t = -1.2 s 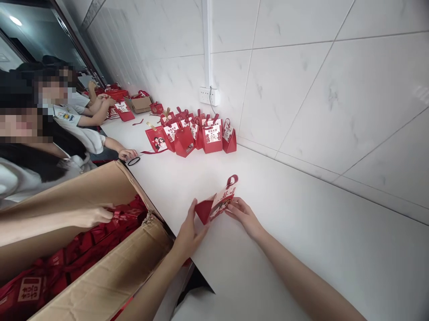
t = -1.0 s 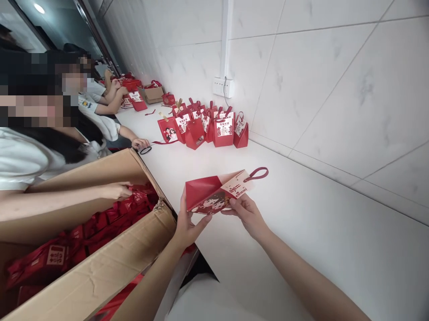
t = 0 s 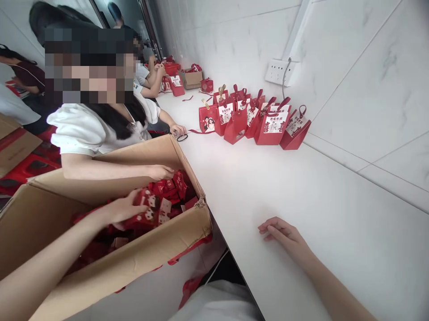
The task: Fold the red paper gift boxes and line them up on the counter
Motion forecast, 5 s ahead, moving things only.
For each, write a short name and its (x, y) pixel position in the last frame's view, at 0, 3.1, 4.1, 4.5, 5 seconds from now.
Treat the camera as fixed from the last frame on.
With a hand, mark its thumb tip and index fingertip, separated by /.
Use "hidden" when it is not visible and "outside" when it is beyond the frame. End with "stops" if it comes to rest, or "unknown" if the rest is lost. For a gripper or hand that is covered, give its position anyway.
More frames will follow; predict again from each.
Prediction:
red gift box with white card and window: (296, 130) (296, 130) (315, 140) (317, 193) (323, 212)
right hand: (270, 225)/(263, 228) (269, 223)/(262, 224) (264, 219)/(261, 219) (388, 203)/(389, 193) (377, 197)/(361, 197)

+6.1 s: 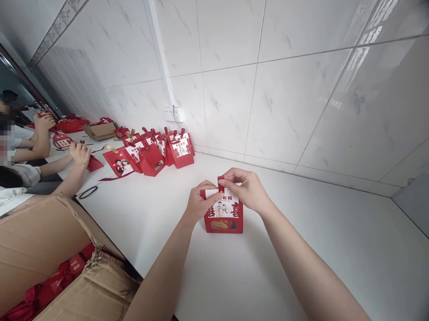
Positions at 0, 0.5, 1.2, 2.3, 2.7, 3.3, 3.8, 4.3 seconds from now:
red gift box with white card and window: (223, 210) (220, 202) (224, 186) (223, 184) (225, 183) (223, 189) (222, 187) (221, 185)
left hand: (223, 194)/(221, 192) (221, 190)/(217, 188) (210, 184)/(214, 187) (216, 202)/(216, 192) (216, 195)/(217, 194) (212, 185)/(217, 181) (209, 184)/(217, 183) (210, 189)/(211, 190)
right hand: (222, 180)/(223, 184) (224, 176)/(224, 179) (238, 191)/(239, 194) (238, 197)/(236, 198) (241, 192)/(240, 195) (240, 194)/(237, 197) (236, 192)/(234, 197) (230, 201)/(229, 199)

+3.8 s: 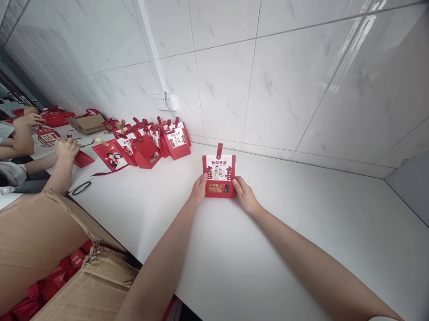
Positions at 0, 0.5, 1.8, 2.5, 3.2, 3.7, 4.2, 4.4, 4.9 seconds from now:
red gift box with white card and window: (219, 176) (219, 174) (222, 174) (226, 166) (216, 177) (223, 171) (224, 175) (223, 173) (219, 176)
left hand: (206, 173)/(214, 173) (208, 178)/(208, 180) (218, 193)/(220, 186) (213, 178)/(217, 174) (212, 176)/(208, 169) (207, 185)/(209, 175) (216, 181)/(216, 174) (212, 178)/(211, 182) (209, 175)/(205, 168)
right hand: (234, 180)/(232, 185) (228, 189)/(226, 187) (239, 179)/(237, 183) (243, 178)/(238, 180) (235, 182)/(234, 192) (235, 182)/(238, 172) (235, 181)/(236, 178) (236, 180)/(235, 181) (232, 184)/(225, 187)

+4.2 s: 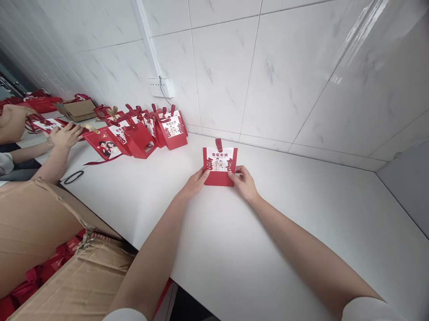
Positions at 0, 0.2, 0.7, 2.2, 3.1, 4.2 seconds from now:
red gift box with white card and window: (219, 166) (219, 164) (215, 166) (212, 192) (214, 192) (218, 194)
left hand: (211, 172)/(212, 165) (207, 168)/(207, 173) (205, 165)/(200, 158) (210, 171)/(211, 174) (217, 179)/(212, 174) (217, 182)/(214, 182)
right hand: (231, 172)/(232, 169) (232, 171)/(230, 172) (227, 175)/(220, 178) (222, 181)/(216, 177) (220, 178)/(218, 170) (223, 179)/(224, 181)

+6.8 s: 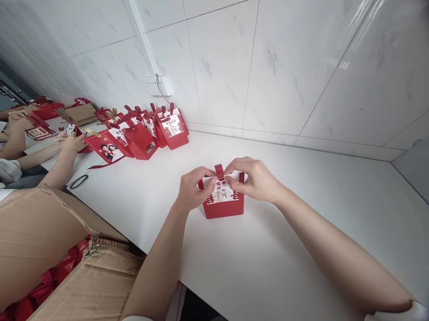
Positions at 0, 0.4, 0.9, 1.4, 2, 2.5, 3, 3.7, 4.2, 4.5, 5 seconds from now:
left hand: (214, 180)/(215, 181) (215, 181)/(215, 182) (214, 180)/(216, 179) (215, 173)/(214, 183) (215, 172)/(213, 182) (222, 178)/(218, 171) (223, 176)/(219, 176) (212, 166)/(216, 178) (221, 173)/(220, 177) (221, 173)/(219, 179) (218, 172)/(214, 184)
right hand: (230, 178)/(227, 180) (230, 179)/(228, 181) (231, 177)/(227, 177) (228, 177)/(227, 178) (226, 179)/(224, 180) (226, 169)/(230, 168) (221, 167)/(224, 170) (229, 162)/(229, 166) (230, 176)/(225, 176) (233, 173)/(224, 177) (233, 172)/(220, 177)

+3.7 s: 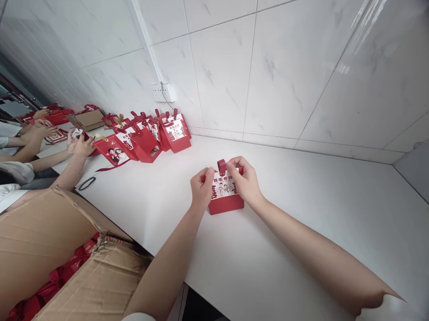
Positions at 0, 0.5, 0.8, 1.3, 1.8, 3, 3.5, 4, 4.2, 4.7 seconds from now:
red gift box with white card and window: (225, 192) (226, 193) (225, 194) (223, 196) (225, 194) (227, 178) (223, 162) (223, 163) (223, 164) (225, 171)
left hand: (213, 168)/(217, 179) (221, 175)/(221, 179) (221, 175)/(220, 181) (219, 173)/(215, 185) (223, 177)/(222, 178) (220, 182)/(218, 167) (216, 172)/(215, 173) (212, 168)/(220, 167) (212, 168)/(220, 168) (214, 171)/(216, 170)
right hand: (229, 164)/(229, 168) (230, 177)/(225, 177) (233, 174)/(224, 178) (233, 174)/(220, 178) (235, 168)/(227, 169) (241, 178)/(234, 161) (238, 173)/(235, 163) (239, 171)/(241, 178) (237, 178)/(239, 179) (234, 183)/(235, 169)

